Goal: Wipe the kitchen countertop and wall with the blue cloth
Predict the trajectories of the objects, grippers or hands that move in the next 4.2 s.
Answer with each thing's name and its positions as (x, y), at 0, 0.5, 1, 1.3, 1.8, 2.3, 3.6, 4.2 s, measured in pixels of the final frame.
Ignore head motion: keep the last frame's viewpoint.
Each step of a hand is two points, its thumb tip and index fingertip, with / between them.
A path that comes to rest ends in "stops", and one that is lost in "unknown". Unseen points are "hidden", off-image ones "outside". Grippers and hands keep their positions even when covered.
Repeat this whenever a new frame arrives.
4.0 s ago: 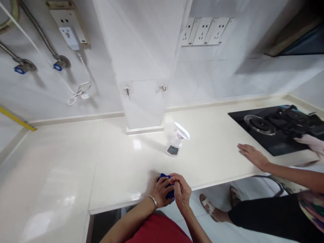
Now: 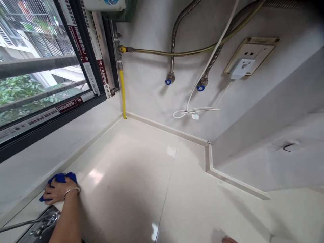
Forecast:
blue cloth: (60, 185) (108, 169) (147, 156) (209, 218) (223, 240) (247, 228) (245, 231) (185, 171)

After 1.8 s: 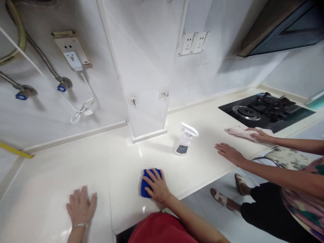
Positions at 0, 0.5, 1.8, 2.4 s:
blue cloth: (151, 183) (161, 162) (162, 164) (119, 161)
right hand: (147, 189)/(144, 178) (157, 163)/(158, 155) (159, 166)/(158, 157) (113, 165)/(115, 156)

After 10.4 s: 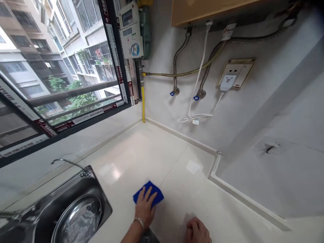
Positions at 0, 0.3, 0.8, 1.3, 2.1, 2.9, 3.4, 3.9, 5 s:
blue cloth: (148, 194) (150, 199) (114, 203) (132, 172) (143, 178) (144, 136) (115, 144) (104, 162) (125, 130)
left hand: (151, 203)/(155, 191) (143, 190)/(148, 188) (104, 196)/(113, 192) (97, 198)/(108, 195) (107, 187)/(111, 184) unknown

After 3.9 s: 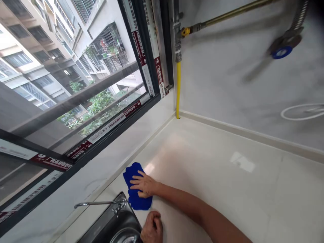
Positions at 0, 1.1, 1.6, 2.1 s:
blue cloth: (138, 186) (155, 133) (164, 131) (142, 173)
right hand: (137, 193)/(129, 188) (154, 138)/(150, 138) (159, 140)/(159, 132) (146, 186)/(140, 180)

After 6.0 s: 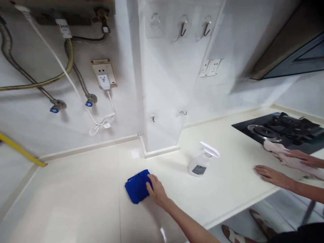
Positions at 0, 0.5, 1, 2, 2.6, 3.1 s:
blue cloth: (139, 186) (140, 186) (139, 187) (135, 175) (136, 178) (144, 172)
right hand: (148, 185)/(147, 177) (151, 184)/(151, 176) (142, 207)/(135, 202) (194, 214)/(188, 210) stops

